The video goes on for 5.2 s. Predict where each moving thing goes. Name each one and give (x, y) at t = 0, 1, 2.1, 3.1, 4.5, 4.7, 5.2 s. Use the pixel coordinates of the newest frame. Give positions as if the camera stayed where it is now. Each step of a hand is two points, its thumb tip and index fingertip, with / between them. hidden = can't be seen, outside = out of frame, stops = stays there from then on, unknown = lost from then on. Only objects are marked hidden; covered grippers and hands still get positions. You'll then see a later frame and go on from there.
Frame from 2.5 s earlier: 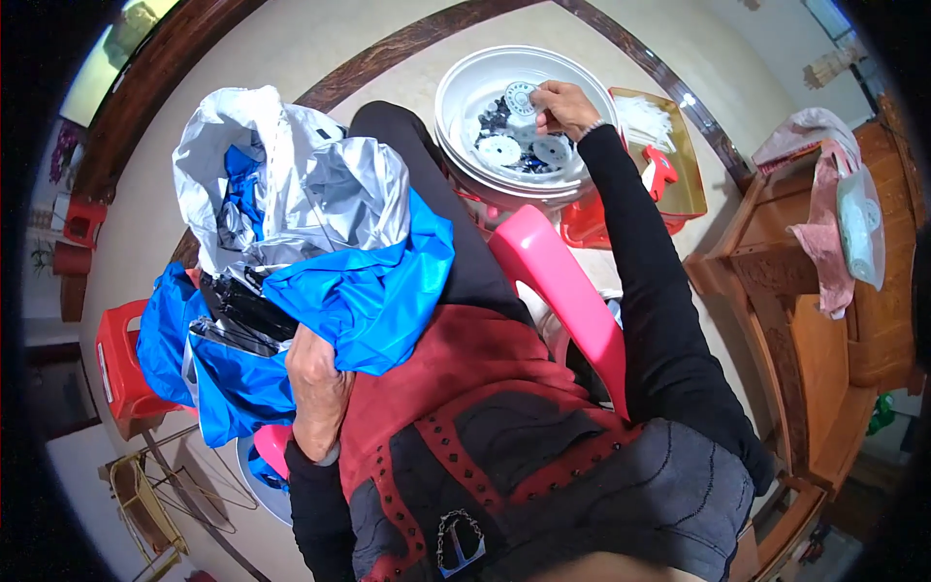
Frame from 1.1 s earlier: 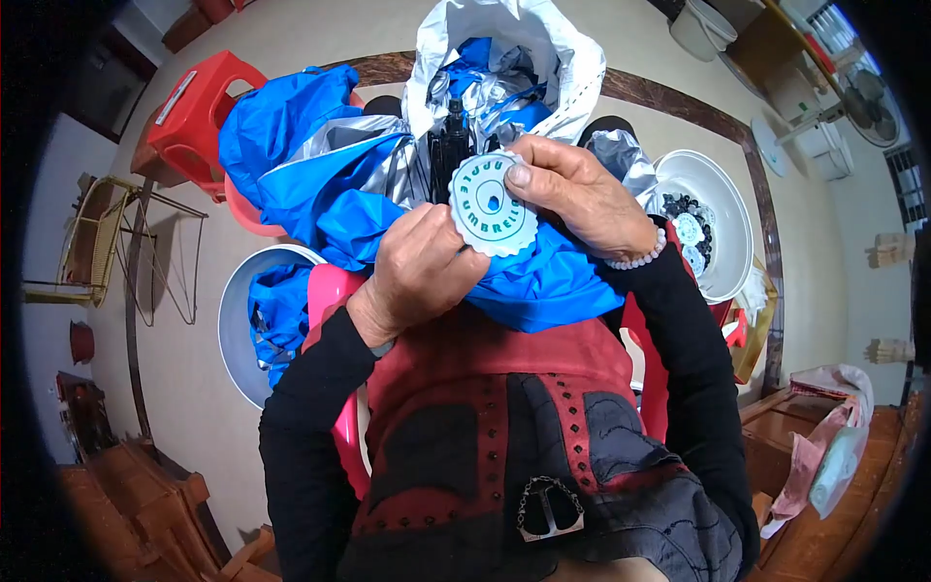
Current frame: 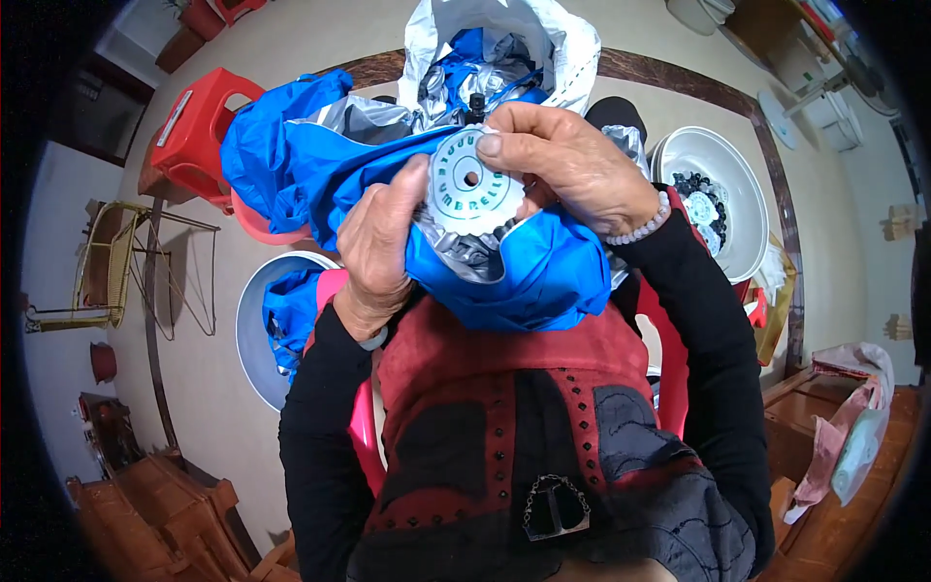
blue and silver folding umbrella: (444, 226) (449, 222) (452, 215) (453, 234) (433, 227) (430, 224) (467, 163)
white scalloped disc with lettering: (471, 179) (467, 218) (475, 220) hidden hidden hidden hidden
left hand: (438, 205)/(424, 165) (457, 242)/(468, 222) (464, 239)/(467, 220) (473, 239)/(483, 224) (512, 275)/(523, 251) (508, 272)/(519, 249) (439, 270)/(441, 265)
right hand: (483, 140)/(483, 159) (461, 183)/(471, 197) (474, 218)/(455, 206) (409, 148)/(402, 145) (436, 176)/(439, 147) (425, 180)/(431, 158) outside/(591, 17)

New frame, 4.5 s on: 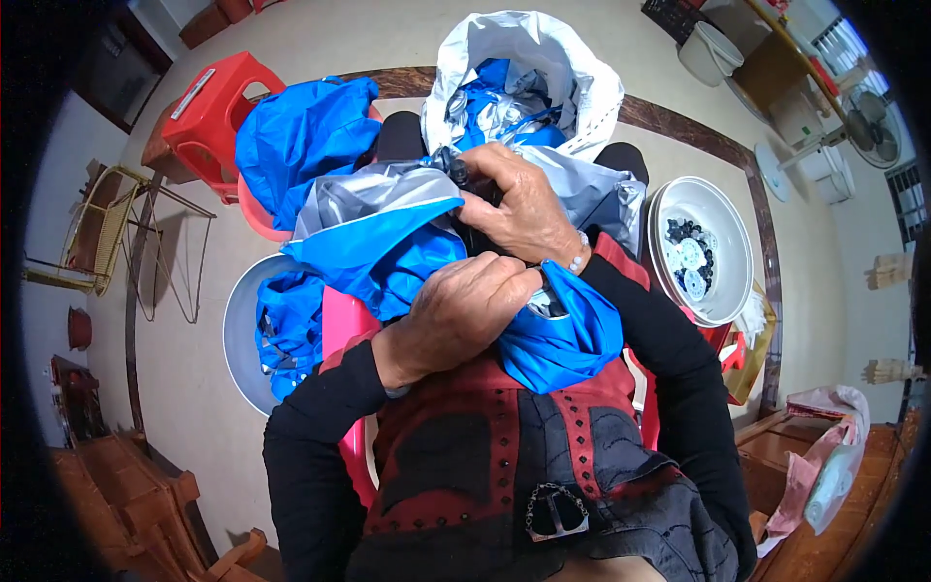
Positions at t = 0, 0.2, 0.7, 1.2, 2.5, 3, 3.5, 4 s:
blue and silver folding umbrella: (451, 244) (448, 242) (489, 189) (525, 230) (563, 215) (562, 233) stops
left hand: (520, 298)/(534, 277) (517, 295)/(530, 274) (442, 288)/(445, 283) (514, 293)/(513, 291) (552, 295)/(546, 290) (565, 293)/(571, 270) (566, 296)/(567, 277) (561, 303)/(559, 294)
right hand: (459, 197)/(464, 170) (449, 198)/(454, 179) (658, 45)/(621, 70) (605, 104)/(570, 132) (726, 101)/(675, 79) (730, 85)/(686, 71) (739, 88)/(693, 64) (735, 87)/(689, 63)

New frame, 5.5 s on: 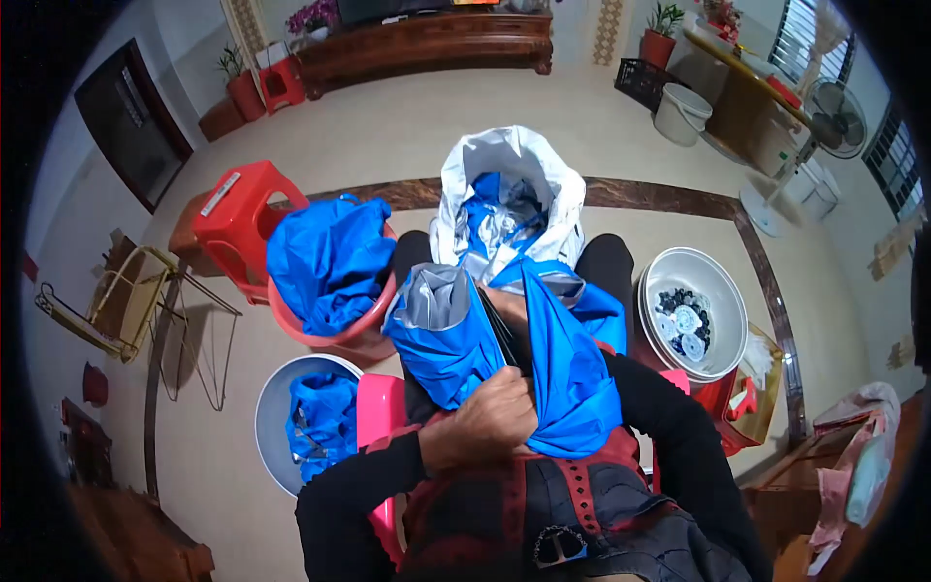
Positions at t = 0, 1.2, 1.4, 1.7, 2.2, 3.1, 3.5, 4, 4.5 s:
blue and silver folding umbrella: (509, 349) (484, 341) (484, 338) (483, 319) (465, 352) (455, 344) (452, 341) (460, 334) (452, 330)
small round umbrella cap: hidden hidden hidden hidden (464, 327) (455, 312) (475, 317) (483, 303) (488, 313)
left hand: (522, 429)/(522, 415) (479, 335)/(460, 297) (466, 329)/(454, 294) (440, 303)/(432, 274) (460, 321)/(441, 307) (459, 311)/(435, 294) (434, 293)/(429, 277) (432, 300)/(399, 239) (508, 336)/(504, 300)
right hand: (500, 269)/(480, 284) (479, 320)/(459, 305) (507, 323)/(484, 305) (553, 245)/(523, 233) (476, 347)/(478, 344) (465, 314)/(455, 295) (482, 322)/(470, 310) (489, 313)/(476, 300) (497, 319)/(483, 304)

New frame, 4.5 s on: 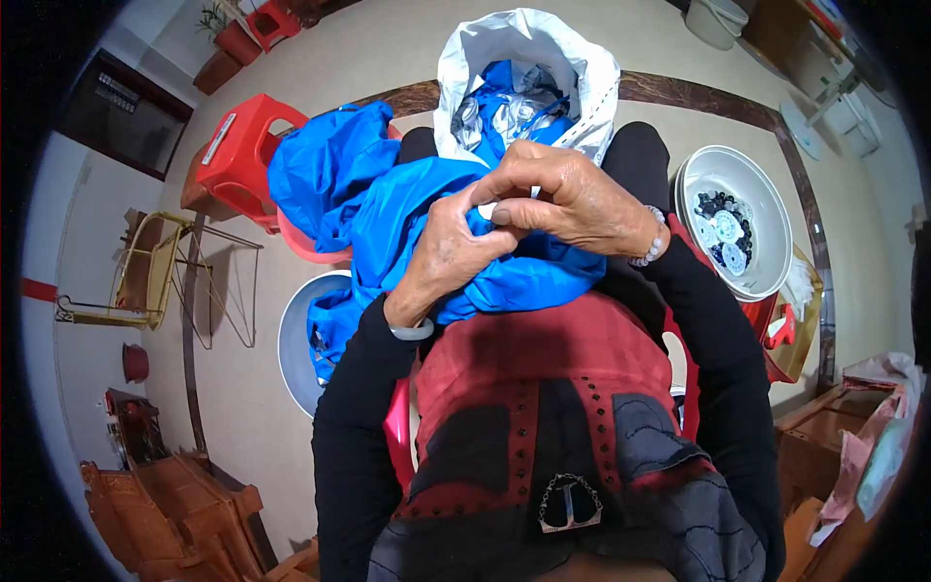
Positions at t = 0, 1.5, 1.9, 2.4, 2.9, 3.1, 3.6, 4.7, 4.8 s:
small round umbrella cap: (489, 210) (502, 214) (505, 216) (506, 219) (507, 214) (505, 214) (508, 216) stops
left hand: (519, 236)/(514, 194) (529, 242)/(527, 203) (530, 243)/(526, 202) (535, 246)/(527, 203) (534, 244)/(528, 208) (531, 244)/(529, 203) (530, 241)/(531, 200) (531, 246)/(528, 192) (533, 245)/(530, 190)
right hand: (501, 216)/(483, 199) (504, 235)/(502, 204) (515, 241)/(500, 209) (517, 246)/(496, 210) (516, 232)/(496, 208) (515, 226)/(496, 208) (516, 225)/(500, 208) (519, 240)/(507, 215) (520, 239)/(508, 214)

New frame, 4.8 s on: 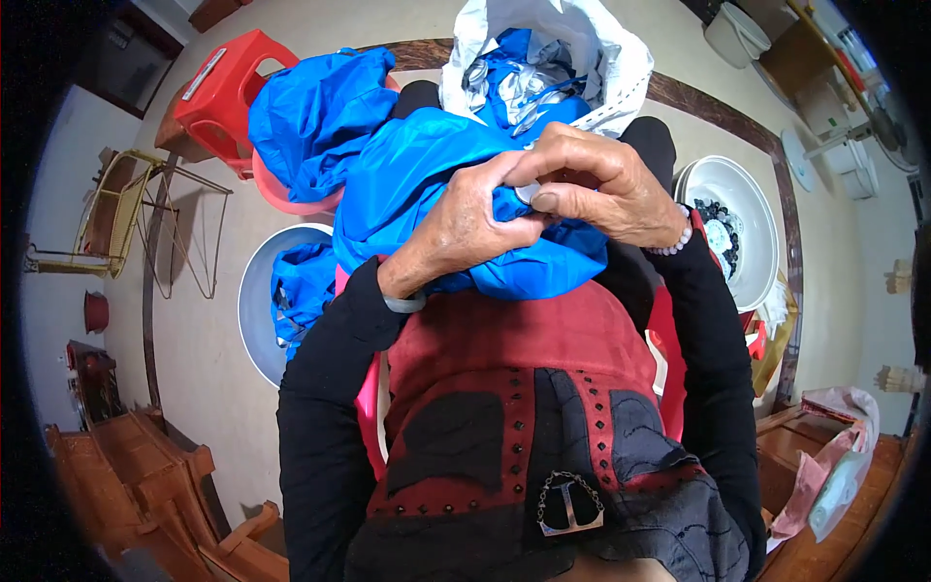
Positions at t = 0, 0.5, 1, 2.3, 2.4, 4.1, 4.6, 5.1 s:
blue and silver folding umbrella: (458, 204) (454, 201) (458, 202) (442, 205) (442, 205) (331, 308) (324, 335) (309, 326)
left hand: (540, 221)/(546, 163) (540, 228)/(543, 169) (537, 227)/(543, 168) (538, 229)/(546, 165) (539, 228)/(546, 164) (337, 288)/(321, 284) (341, 278)/(335, 279) (530, 184)/(540, 156)
right hand: (535, 214)/(525, 184) (533, 218)/(523, 185) (532, 209)/(521, 184) (533, 216)/(519, 183) (535, 216)/(521, 182) (556, 154)/(554, 152) (566, 133)/(570, 118) (574, 186)/(584, 183)

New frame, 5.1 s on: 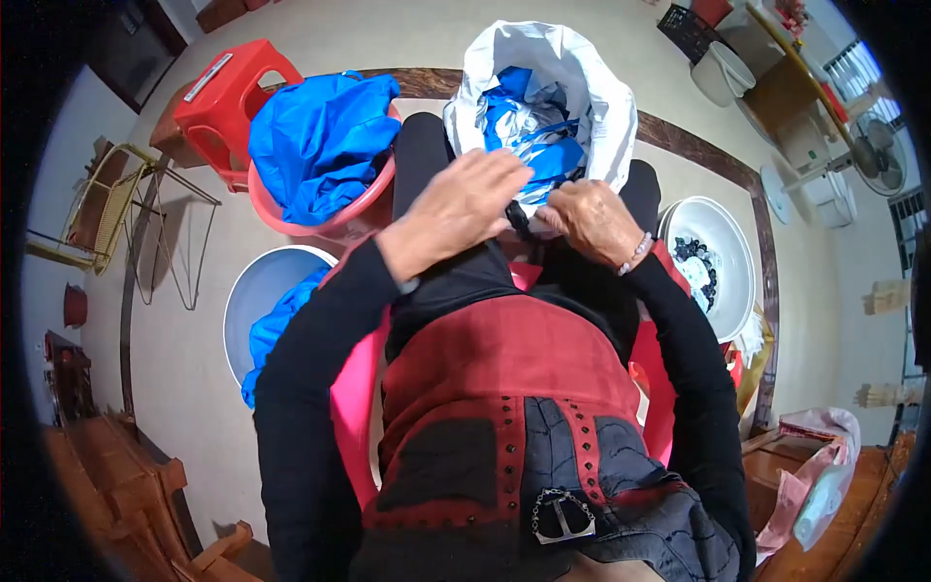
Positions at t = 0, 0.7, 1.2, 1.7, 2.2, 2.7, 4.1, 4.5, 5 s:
blue and silver folding umbrella: (527, 128) (520, 138) (559, 102) (610, 202) (538, 225) (497, 155) (588, 177) (562, 143) (578, 132)
left hand: (508, 207)/(517, 182) (519, 232)/(512, 231) (519, 227)/(518, 217) (478, 136)/(493, 140) (478, 150)/(476, 131) (397, 168)/(404, 124) (523, 138)/(525, 56) outside (427, 78)/(435, 21)
right hand: (547, 210)/(557, 207) (534, 145)/(531, 140) (623, 31)/(612, 31) (686, 214)/(633, 230) (533, 407)/(512, 408) (529, 378)/(509, 354) (630, 117)/(609, 71) (673, 90)/(668, 59) (703, 63)/(692, 45)

